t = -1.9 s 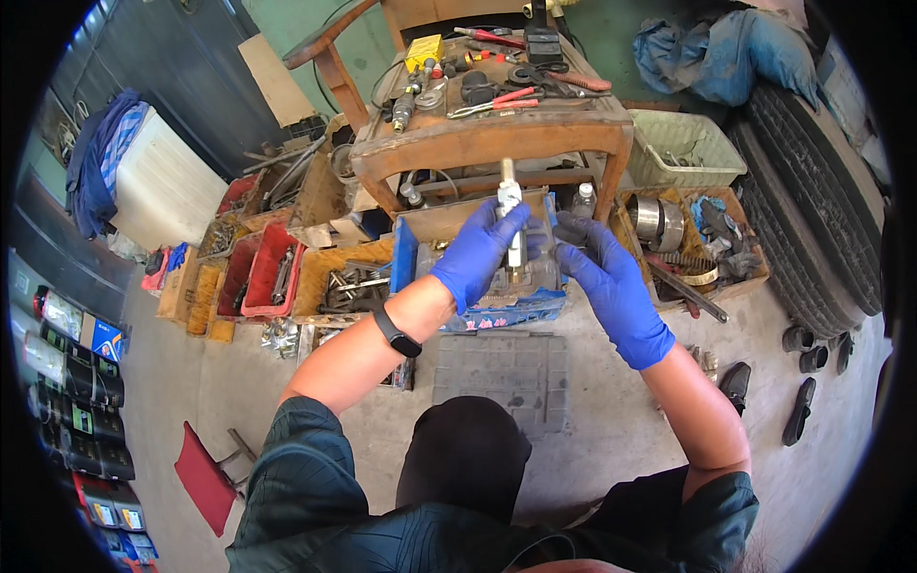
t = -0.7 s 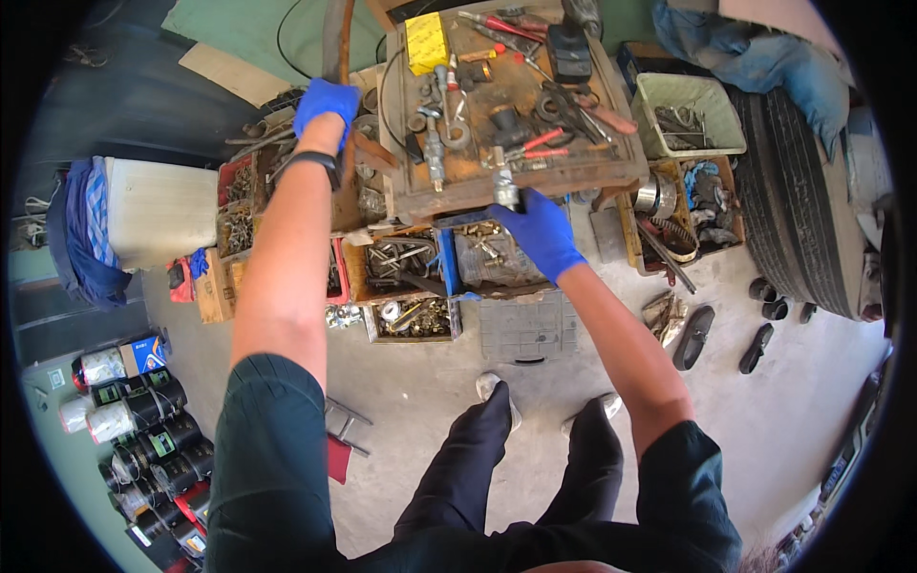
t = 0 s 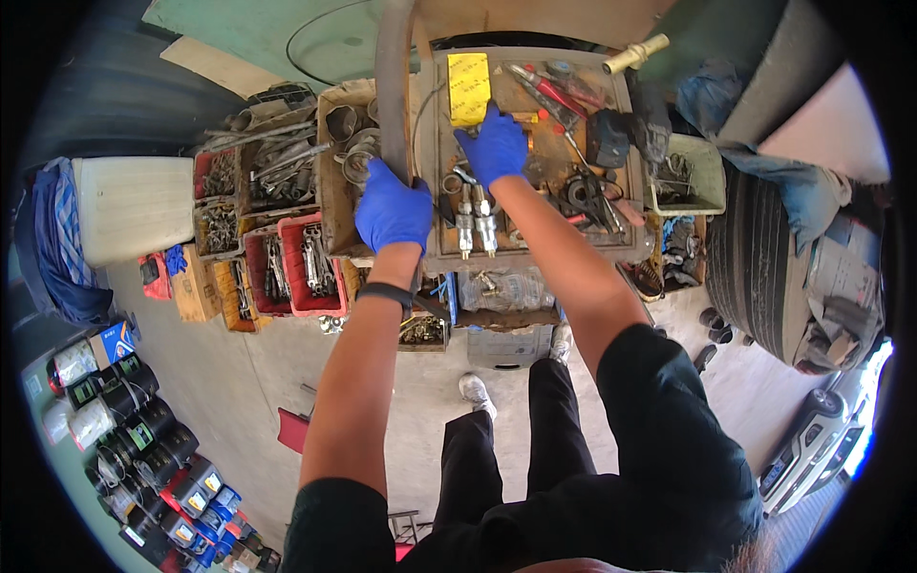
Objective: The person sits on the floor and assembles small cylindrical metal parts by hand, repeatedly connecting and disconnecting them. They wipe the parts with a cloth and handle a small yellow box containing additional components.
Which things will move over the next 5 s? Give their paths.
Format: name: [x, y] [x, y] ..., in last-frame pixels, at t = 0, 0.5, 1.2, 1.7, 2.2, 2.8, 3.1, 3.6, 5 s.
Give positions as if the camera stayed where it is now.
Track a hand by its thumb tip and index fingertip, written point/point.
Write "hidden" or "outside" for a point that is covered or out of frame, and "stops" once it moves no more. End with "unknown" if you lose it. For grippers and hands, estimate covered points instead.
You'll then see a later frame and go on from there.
small yellow cardboard box: [468, 89] [474, 78] [554, 309] [572, 406] [582, 361] [577, 331] [574, 333] [578, 338] [581, 332]
dirty beige rag: [628, 343] [628, 343] [628, 343] [628, 343] [628, 343] [613, 330] [600, 339] [606, 335] [634, 354]
left hand: [415, 179]/[380, 169] [421, 184]/[388, 175] [414, 167]/[378, 157] [570, 381]/[563, 354] [577, 345]/[591, 351] [576, 321]/[586, 323] [580, 320]/[588, 321] [584, 324]/[591, 324] [582, 334]/[577, 324]
right hand: [458, 137]/[493, 114] [457, 103]/[494, 70] [555, 348]/[573, 291] [560, 429]/[579, 392] [618, 373]/[625, 362] [618, 328]/[629, 318] [593, 341]/[599, 328] [597, 337]/[599, 327] [580, 345]/[593, 331]

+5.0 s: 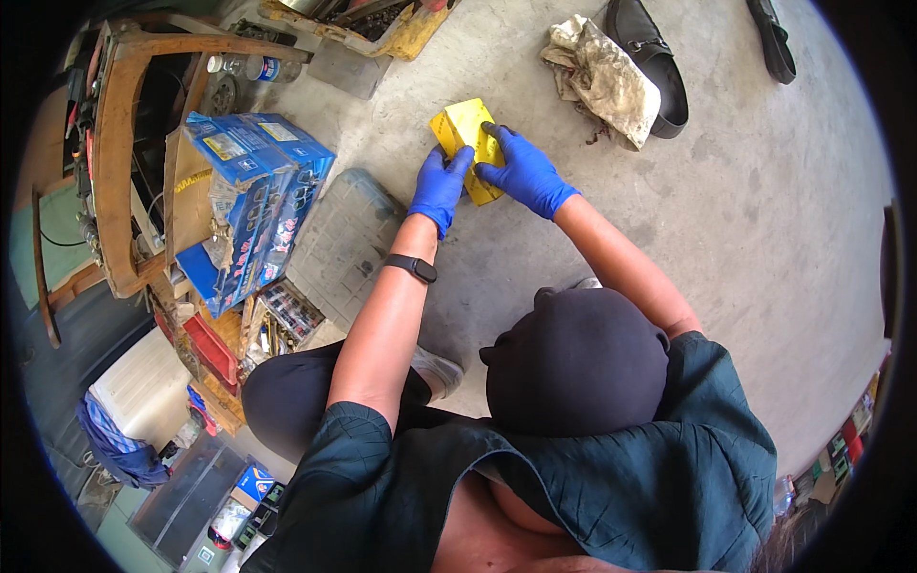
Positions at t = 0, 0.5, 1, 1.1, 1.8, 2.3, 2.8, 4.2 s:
black coupler socket with gold collar: hidden hidden hidden hidden [473, 134] [473, 134] [473, 134] [366, 118]
black coupler plug with brass stem: hidden hidden hidden hidden [496, 134] [496, 134] [496, 134] [383, 170]
left hand: [470, 148]/[463, 142] [476, 141]/[467, 134] [443, 152]/[450, 145] [449, 160]/[449, 158] [445, 140]/[428, 119] [412, 136]/[424, 118] [439, 143]/[436, 131] [315, 162]/[337, 137]
right hand: [477, 168]/[489, 124] [476, 155]/[496, 122] [493, 127]/[485, 111] [485, 135]/[483, 118] [497, 78]/[513, 73] [504, 100]/[531, 71] [531, 134]/[532, 107] [363, 168]/[362, 151]

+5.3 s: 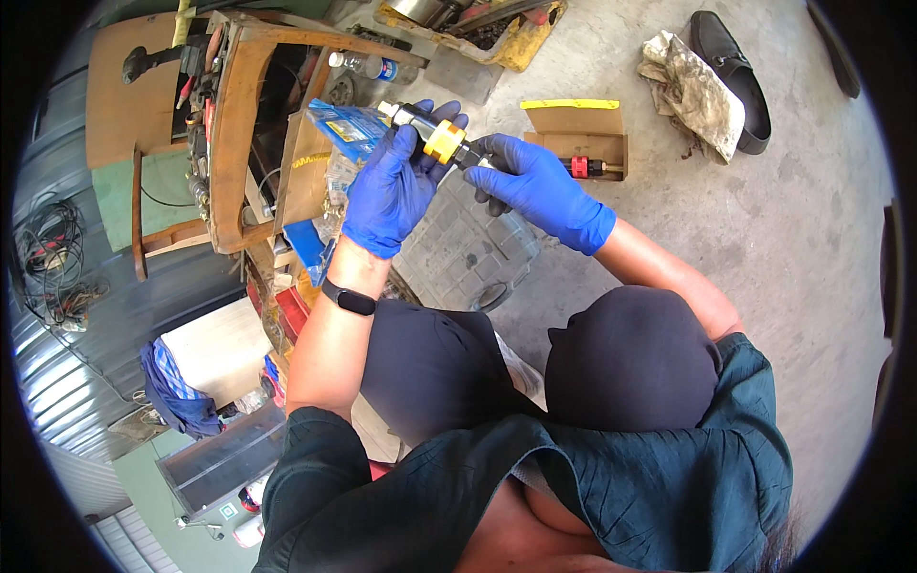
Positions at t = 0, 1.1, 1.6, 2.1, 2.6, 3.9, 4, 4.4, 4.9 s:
black coupler socket with gold collar: [437, 138] [464, 194] [465, 201] [457, 196] [445, 184] [471, 214] [469, 212] [474, 220] [482, 227]
black coupler plug with brass stem: [471, 159] [500, 190] [505, 193] [506, 186] [518, 160] [515, 203] [512, 204] [512, 213] [515, 222]
left hand: [404, 126]/[430, 103] [480, 227]/[487, 156] [484, 220]/[484, 184] [481, 217]/[479, 180] [470, 207]/[474, 165] [501, 236]/[498, 194] [502, 234]/[495, 195] [500, 241]/[492, 203] [510, 250]/[505, 213]
right hand: [468, 173]/[470, 168] [497, 208]/[492, 180] [500, 212]/[498, 192] [513, 201]/[507, 179] [530, 181]/[518, 155] [525, 215]/[521, 196] [527, 214]/[521, 194] [520, 219]/[516, 204] [520, 222]/[514, 215]

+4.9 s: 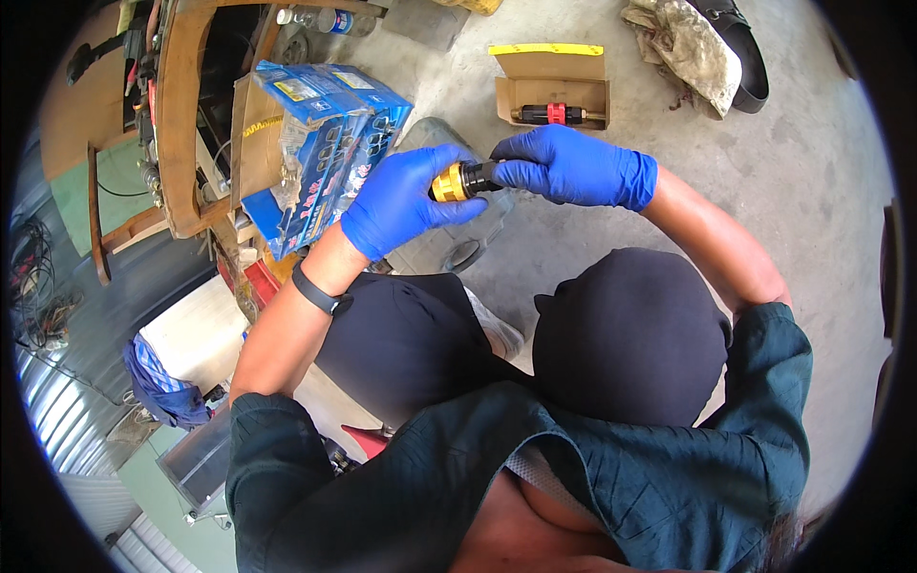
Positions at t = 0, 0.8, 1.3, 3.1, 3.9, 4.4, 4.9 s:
black coupler socket with gold collar: [449, 183] [458, 207] [460, 211] [469, 249] [447, 213] [448, 220] [456, 256]
black coupler plug with brass stem: [486, 176] [490, 201] [496, 202] [493, 248] [490, 202] [489, 207] [486, 250]
left hand: [481, 209]/[473, 168] [479, 233]/[471, 198] [483, 244]/[481, 212] [483, 266]/[485, 233] [463, 250]/[471, 193] [469, 248]/[462, 209] [471, 283]/[467, 241]
right hand: [490, 178]/[484, 169] [496, 207]/[499, 195] [501, 229]/[519, 199] [461, 217]/[510, 256] [489, 223]/[499, 195] [495, 231]/[504, 204] [477, 261]/[513, 262]

